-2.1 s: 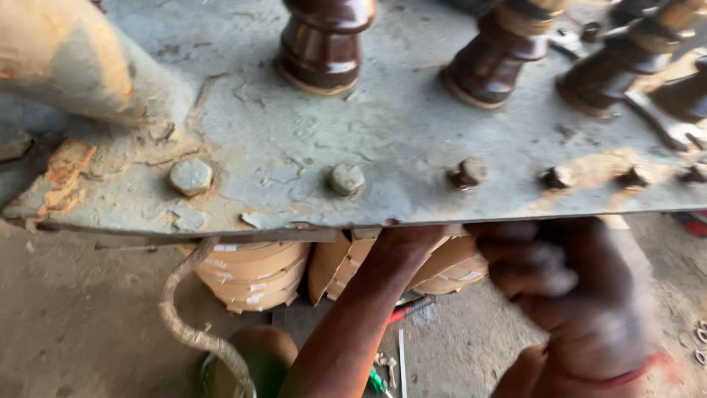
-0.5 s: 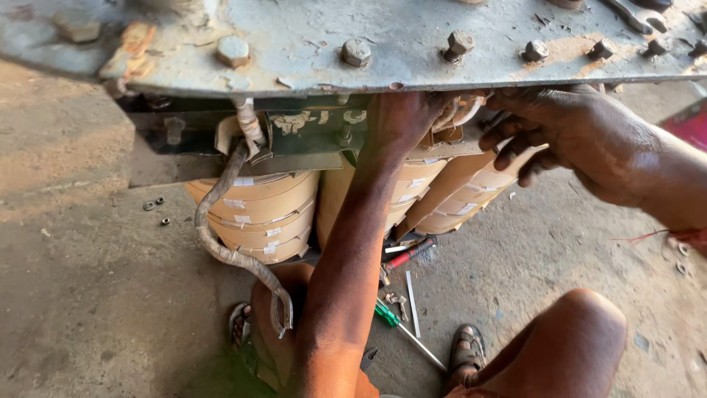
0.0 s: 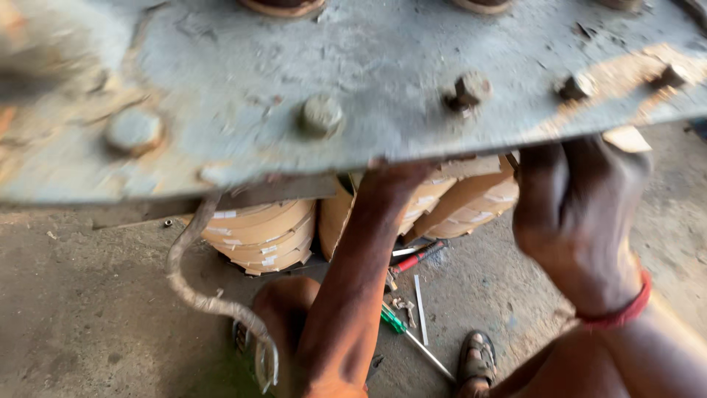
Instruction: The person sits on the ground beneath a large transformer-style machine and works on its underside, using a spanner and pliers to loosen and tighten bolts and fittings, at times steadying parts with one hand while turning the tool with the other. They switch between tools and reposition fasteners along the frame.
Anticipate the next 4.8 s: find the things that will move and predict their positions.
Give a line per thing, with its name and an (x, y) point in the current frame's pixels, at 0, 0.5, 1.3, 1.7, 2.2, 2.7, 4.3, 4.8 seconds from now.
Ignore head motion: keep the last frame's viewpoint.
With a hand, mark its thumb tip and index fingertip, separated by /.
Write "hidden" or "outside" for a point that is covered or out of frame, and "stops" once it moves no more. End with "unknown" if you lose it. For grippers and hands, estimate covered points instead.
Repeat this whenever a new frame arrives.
red-handled pliers: (374, 364) (374, 364) (374, 364) (374, 364) (374, 364) (374, 364) (374, 364) (356, 379)
left hand: (460, 121)/(439, 95) (452, 119)/(435, 88) (439, 117)/(423, 101) (429, 110)/(413, 93) (451, 124)/(433, 112) (431, 118)/(414, 109) unknown
right hand: (547, 144)/(525, 162) (491, 147)/(476, 164) (463, 123)/(457, 133) (498, 141)/(471, 167) (590, 72)/(546, 94) (561, 180)/(586, 135) (393, 309)/(392, 302) (348, 385)/(347, 367)

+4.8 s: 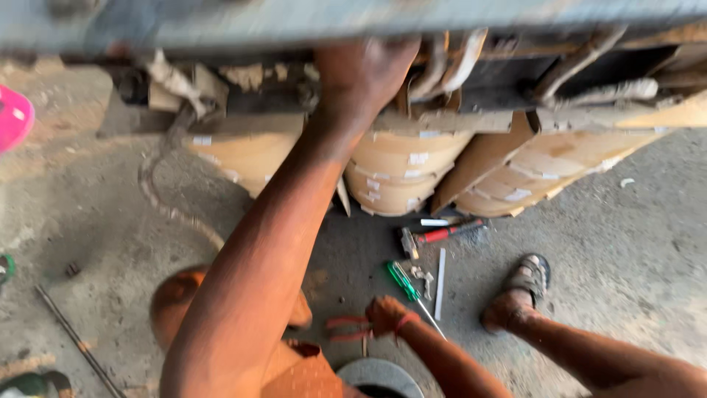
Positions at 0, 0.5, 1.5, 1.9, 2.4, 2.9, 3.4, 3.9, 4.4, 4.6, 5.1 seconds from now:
red-handled pliers: (353, 327) (556, 318) (541, 131) (551, 81) (596, 109) (459, 151) (443, 123) (499, 97) (463, 103) (422, 110) (441, 103)
right hand: (364, 336)/(368, 320) (625, 305)/(604, 256) (553, 204)/(483, 149) (559, 167)/(483, 128) (457, 266)/(433, 224) (456, 193)/(471, 160) (457, 202)/(458, 158) (536, 189)/(520, 179) (477, 190)/(474, 181) (428, 182)/(436, 165) (443, 174)/(457, 139)

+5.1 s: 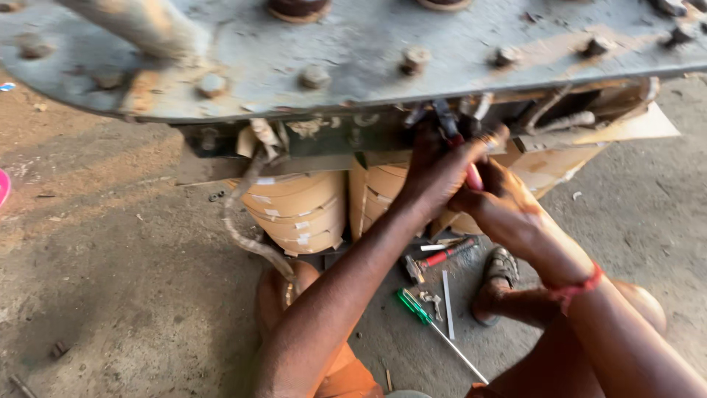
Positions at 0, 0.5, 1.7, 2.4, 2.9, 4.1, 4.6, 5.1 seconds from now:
red-handled pliers: (455, 142) (449, 147) (424, 147) (409, 140) (435, 150) (465, 146) (435, 132) (437, 143)
left hand: (496, 138)/(471, 157) (464, 133)/(448, 149) (458, 126)/(450, 126) (360, 94)/(377, 102) (386, 96)/(388, 110) (410, 99)/(402, 95) (399, 76)/(395, 114) (447, 116)/(446, 122)
right hand: (448, 197)/(451, 170) (443, 222)/(427, 201) (407, 183)/(422, 163) (407, 194)/(419, 169) (434, 204)/(434, 165) (438, 188)/(452, 172) (408, 170)/(433, 160) (430, 182)/(444, 163)

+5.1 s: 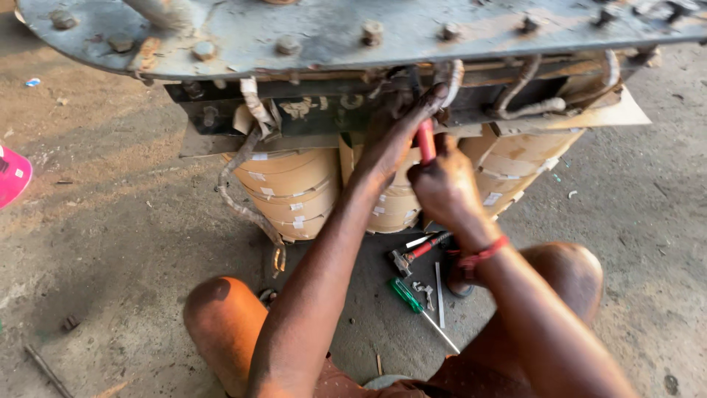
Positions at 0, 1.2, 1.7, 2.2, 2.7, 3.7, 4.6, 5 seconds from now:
red-handled pliers: (424, 130) (468, 148) (438, 154) (450, 130) (451, 122) (493, 136) (510, 140) (462, 121)
left hand: (431, 103)/(432, 110) (456, 65)/(449, 71) (406, 78)/(410, 100) (411, 41)/(406, 62) (429, 93)/(453, 115) (476, 88)/(502, 115) (510, 73)/(526, 106) (455, 113)/(475, 102)
right hand: (418, 167)/(432, 151) (434, 198)/(437, 174) (404, 190)/(421, 178) (415, 140)/(431, 150) (426, 136)/(428, 145) (470, 136)/(466, 123) (479, 123)/(460, 120) (447, 124)/(442, 118)

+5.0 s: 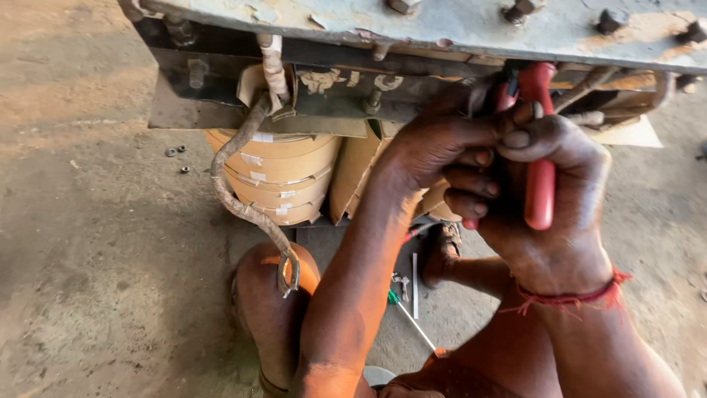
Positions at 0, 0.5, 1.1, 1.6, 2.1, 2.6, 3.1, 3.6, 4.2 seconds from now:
red-handled pliers: (530, 133) (530, 142) (497, 172) (466, 128) (502, 137) (481, 146) (457, 104) (429, 113) (423, 237)
left hand: (523, 120)/(528, 106) (520, 105)/(503, 115) (422, 15)/(425, 18) (416, 30)/(415, 34) (495, 66)/(459, 108) (482, 60)/(448, 59) (480, 97)/(450, 122) (459, 98)/(443, 93) (406, 78)/(388, 104)
right hand: (530, 139)/(515, 127) (530, 123)/(491, 120) (472, 196)/(432, 169) (438, 171)/(439, 116) (457, 151)/(460, 131) (435, 177)/(455, 140) (428, 173)/(453, 115) (380, 152)/(438, 139) (433, 215)/(404, 240)

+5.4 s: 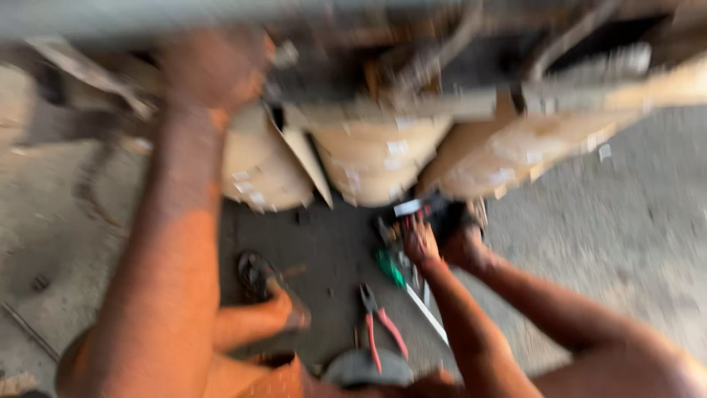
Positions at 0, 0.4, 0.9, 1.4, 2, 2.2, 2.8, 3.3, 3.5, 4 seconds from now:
small hammer with red and black handle: (413, 222) (414, 230) (458, 224) (486, 178) (411, 277) stops
small brass fitting: hidden hidden hidden hidden hidden (562, 58) (616, 4) outside (400, 204) (362, 221)
left hand: (258, 14)/outside (283, 26)/outside (313, 4)/outside outside (356, 50)/outside outside/(551, 14) outside outside (400, 191)/(416, 186) (371, 210)/(379, 206)
right hand: (402, 231)/(400, 213) (391, 240)/(384, 227) (425, 225)/(445, 200) (436, 184)/(453, 153) (412, 230)/(422, 230) (590, 189)/(549, 182) outside outside unknown

